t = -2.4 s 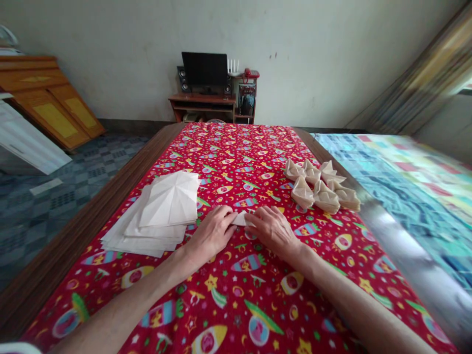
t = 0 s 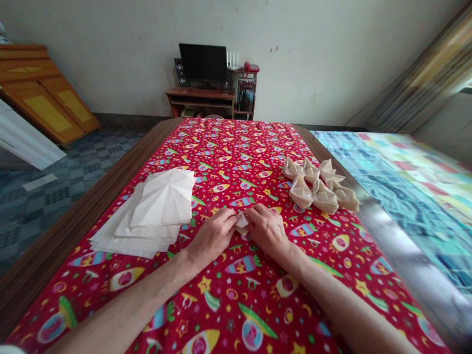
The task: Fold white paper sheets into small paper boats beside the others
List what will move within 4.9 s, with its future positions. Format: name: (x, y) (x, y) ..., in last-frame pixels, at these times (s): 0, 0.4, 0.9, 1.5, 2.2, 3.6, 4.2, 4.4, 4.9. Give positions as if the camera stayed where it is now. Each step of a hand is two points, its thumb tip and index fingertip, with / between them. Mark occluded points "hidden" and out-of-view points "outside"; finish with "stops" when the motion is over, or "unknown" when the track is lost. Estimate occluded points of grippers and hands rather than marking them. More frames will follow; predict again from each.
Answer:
left hand: (237, 222)/(245, 218) (239, 222)/(247, 219) (240, 227)/(245, 225) (238, 230)/(245, 224) (236, 224)/(234, 229) (235, 220)/(238, 219) (242, 230)/(240, 231) (239, 228)/(238, 232) (238, 223)/(236, 227)
right hand: (249, 220)/(246, 218) (247, 221)/(243, 214) (253, 231)/(245, 221) (252, 230)/(244, 221) (252, 226)/(252, 230) (242, 228)/(250, 241) (251, 230)/(247, 233) (252, 230)/(248, 232) (251, 225)/(253, 234)

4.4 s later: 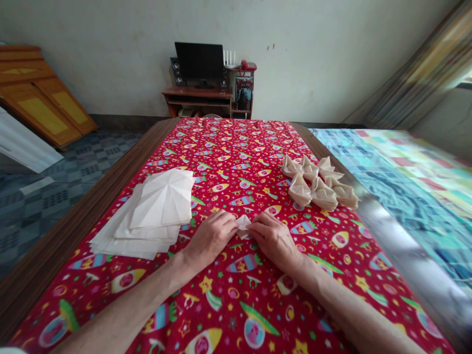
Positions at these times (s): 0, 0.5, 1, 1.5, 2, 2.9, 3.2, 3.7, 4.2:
small folded paper boat: (243, 225) (243, 227) (242, 227) (243, 227) (240, 227) (243, 222) (245, 211) (242, 219) (250, 219)
left hand: (239, 227)/(238, 231) (238, 222)/(236, 226) (240, 222)/(233, 226) (234, 223)/(229, 225) (238, 215)/(232, 225) (237, 211)/(236, 217) (226, 206)/(226, 209) (222, 212)/(223, 217) (244, 231)/(255, 214)
right hand: (251, 229)/(248, 231) (251, 224)/(253, 232) (249, 224)/(255, 231) (251, 227)/(256, 229) (252, 230)/(254, 235) (256, 215)/(254, 219) (266, 208)/(264, 211) (263, 213)/(263, 219) (263, 214)/(263, 219)

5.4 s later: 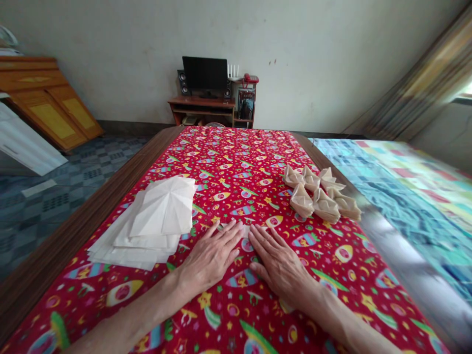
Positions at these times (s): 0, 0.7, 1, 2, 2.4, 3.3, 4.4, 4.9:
small folded paper boat: (246, 231) (242, 230) (243, 232) (244, 236) (244, 235) (247, 235) (364, 242) (361, 239)
left hand: (238, 251)/(248, 232) (226, 232)/(233, 220) (226, 225)/(230, 219) (236, 222)/(239, 227) (233, 221)/(234, 230) (235, 223)/(239, 229) (232, 230)/(237, 229) (231, 233)/(238, 228)
right hand: (252, 264)/(248, 234) (261, 240)/(256, 229) (264, 237)/(263, 236) (258, 240)/(257, 245) (257, 244)/(255, 243) (266, 240)/(265, 244) (383, 263)/(383, 268) (379, 257)/(377, 258)

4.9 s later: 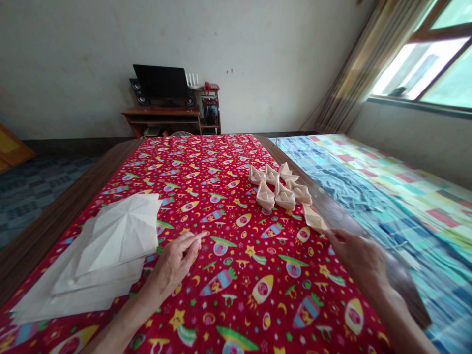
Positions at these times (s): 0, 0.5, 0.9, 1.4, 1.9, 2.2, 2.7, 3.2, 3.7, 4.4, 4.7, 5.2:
left hand: (200, 241)/(208, 235) (199, 242)/(210, 235) (151, 245)/(162, 233) (151, 249)/(154, 232) (151, 243)/(156, 231) (138, 239)/(145, 240) (151, 244)/(148, 233) (150, 244)/(149, 232) (148, 242)/(149, 234) stops
right hand: (328, 231)/(329, 233) (313, 240)/(313, 237) (248, 251)/(259, 262) (242, 256)/(249, 264) stops

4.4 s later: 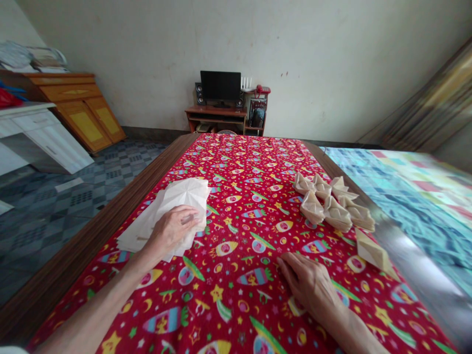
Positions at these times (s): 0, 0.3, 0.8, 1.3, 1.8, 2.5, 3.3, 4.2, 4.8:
creased white paper sheet: (182, 200) (182, 200) (182, 200) (182, 200) (183, 201) (183, 200) (184, 204) (254, 241) (258, 249)
left hand: (199, 220)/(198, 215) (199, 221)/(199, 214) (199, 219)/(200, 215) (203, 223)/(203, 215) (199, 221)/(201, 216) (197, 219)/(197, 220) (180, 206)/(179, 205) (272, 283)/(271, 289) (231, 268)/(252, 251)
right hand: (282, 261)/(285, 271) (283, 261)/(285, 271) (282, 261)/(284, 271) (283, 261)/(284, 271) (282, 261)/(283, 270) (282, 262)/(285, 272) (282, 263)/(284, 272) (281, 267)/(267, 250) (296, 271)/(269, 258)

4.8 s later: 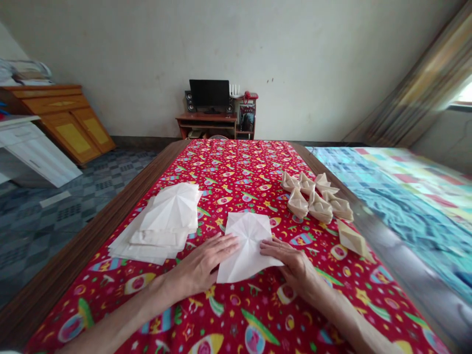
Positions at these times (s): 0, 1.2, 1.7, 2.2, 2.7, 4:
creased white paper sheet: (247, 245) (248, 232) stops
left hand: (223, 266)/(242, 248) (230, 237)/(223, 245) (230, 238)/(223, 245) (230, 237)/(222, 244) (229, 237)/(221, 244) (251, 254)/(260, 236)
right hand: (284, 263)/(259, 253) (267, 234)/(273, 245) stops

